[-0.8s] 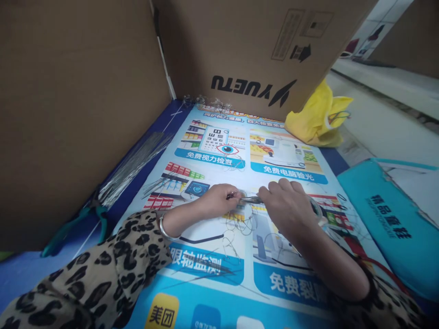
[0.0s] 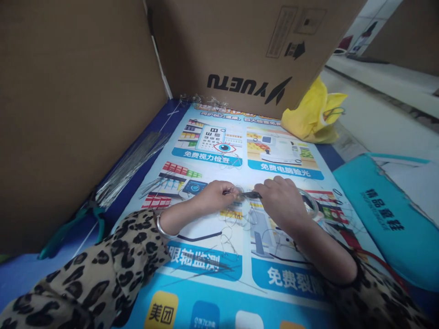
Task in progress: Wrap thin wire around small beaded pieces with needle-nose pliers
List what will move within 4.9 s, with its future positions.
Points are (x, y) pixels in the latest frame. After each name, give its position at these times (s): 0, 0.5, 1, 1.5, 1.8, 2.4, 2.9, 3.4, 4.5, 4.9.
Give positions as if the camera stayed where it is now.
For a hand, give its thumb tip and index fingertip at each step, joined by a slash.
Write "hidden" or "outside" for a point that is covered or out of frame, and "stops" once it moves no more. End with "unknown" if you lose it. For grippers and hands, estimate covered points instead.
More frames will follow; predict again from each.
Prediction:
dark needle-nose pliers: (253, 195) (255, 196) (254, 197) (253, 194) (256, 194) (253, 195) (265, 189) (261, 190) (251, 196) (270, 190)
left hand: (239, 197)/(237, 201) (236, 198)/(236, 200) (236, 199)/(235, 202) (236, 198)/(235, 201) (236, 198)/(237, 200) (235, 199)/(235, 201) (234, 189)/(231, 193) (235, 194)/(233, 196) (231, 200)/(235, 201) (232, 196)/(233, 197)
right hand: (262, 192)/(260, 193) (264, 191)/(262, 194) (264, 189)/(263, 190) (262, 190)/(261, 192) (261, 189)/(260, 191) (260, 189)/(262, 192) (270, 191)/(264, 186) (268, 193)/(263, 188) (264, 189)/(262, 192) (276, 193)/(272, 189)

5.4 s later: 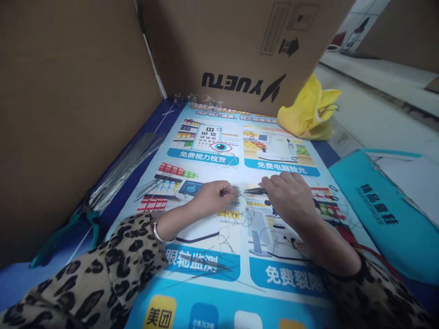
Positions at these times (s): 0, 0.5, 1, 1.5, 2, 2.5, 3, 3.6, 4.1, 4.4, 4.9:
dark needle-nose pliers: (259, 191) (252, 190) (241, 187) (240, 186) (246, 187) (251, 192) (250, 191) (251, 194) (250, 196) (249, 197) (252, 194)
left hand: (232, 198)/(232, 200) (227, 200)/(232, 199) (230, 200)/(232, 194) (237, 197)/(235, 194) (233, 195)/(232, 197) (235, 196)/(234, 197) (233, 198)/(233, 199) (230, 200)/(229, 193) (223, 198)/(222, 195) (224, 195)/(223, 196) (227, 191)/(224, 192)
right hand: (270, 185)/(267, 186) (266, 179)/(264, 182) (258, 177)/(260, 184) (256, 178)/(258, 183) (262, 181)/(262, 187) (264, 190)/(263, 193) (263, 187)/(261, 191) (264, 191)/(262, 195) (265, 194)/(263, 198) (264, 196)/(262, 200) (266, 192)/(264, 197)

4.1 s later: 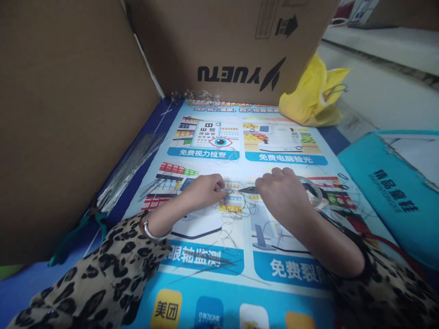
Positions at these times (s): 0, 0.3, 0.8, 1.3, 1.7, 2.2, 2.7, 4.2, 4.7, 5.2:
small beaded wire piece: (232, 191) (231, 190) (231, 187) (230, 186) (230, 181) (230, 184) (230, 185) (231, 185) (232, 186) (234, 189)
left hand: (224, 193)/(223, 190) (225, 190)/(224, 191) (227, 186)/(224, 187) (229, 192)/(225, 186) (232, 184)/(226, 181) (230, 193)/(229, 186) (232, 191)/(227, 185) (236, 192)/(229, 186) (234, 189)/(232, 180) (232, 186)/(232, 188)

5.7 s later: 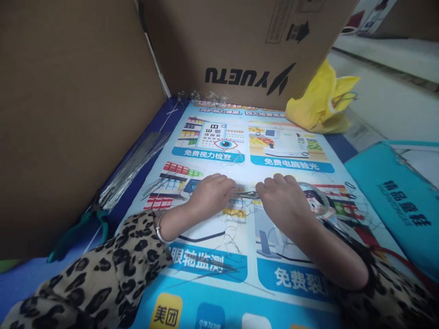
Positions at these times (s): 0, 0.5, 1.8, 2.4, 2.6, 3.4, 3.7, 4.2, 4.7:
right hand: (266, 193)/(264, 196) (267, 195)/(265, 197) (265, 191)/(263, 194) (271, 189)/(270, 194) (272, 189)/(271, 194) (275, 194)/(274, 199) (275, 193)/(273, 199) (267, 190)/(264, 193) (264, 193)/(262, 196)

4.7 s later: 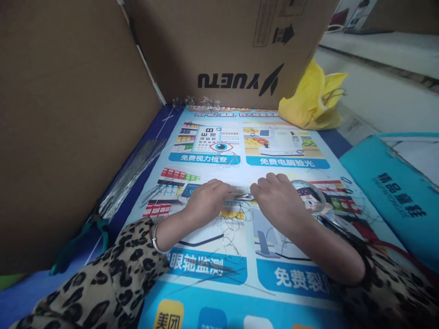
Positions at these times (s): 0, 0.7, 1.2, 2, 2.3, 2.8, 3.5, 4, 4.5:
left hand: (228, 194)/(230, 195) (223, 195)/(225, 197) (222, 195)/(223, 197) (223, 194)/(223, 198) (222, 192)/(225, 194) (223, 186)/(221, 191) (223, 187)/(223, 190) stops

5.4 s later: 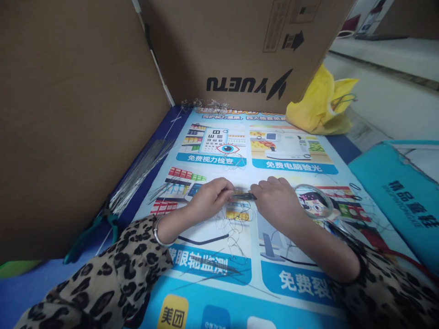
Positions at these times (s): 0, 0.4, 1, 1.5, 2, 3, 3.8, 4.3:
left hand: (229, 192)/(233, 194) (232, 193)/(233, 193) (232, 198)/(232, 191) stops
right hand: (260, 195)/(258, 198) (262, 196)/(259, 198) (258, 199)/(249, 190) (258, 198)/(246, 187) (258, 196)/(249, 193) (258, 198)/(248, 190) (261, 199)/(246, 187) (259, 192)/(252, 183)

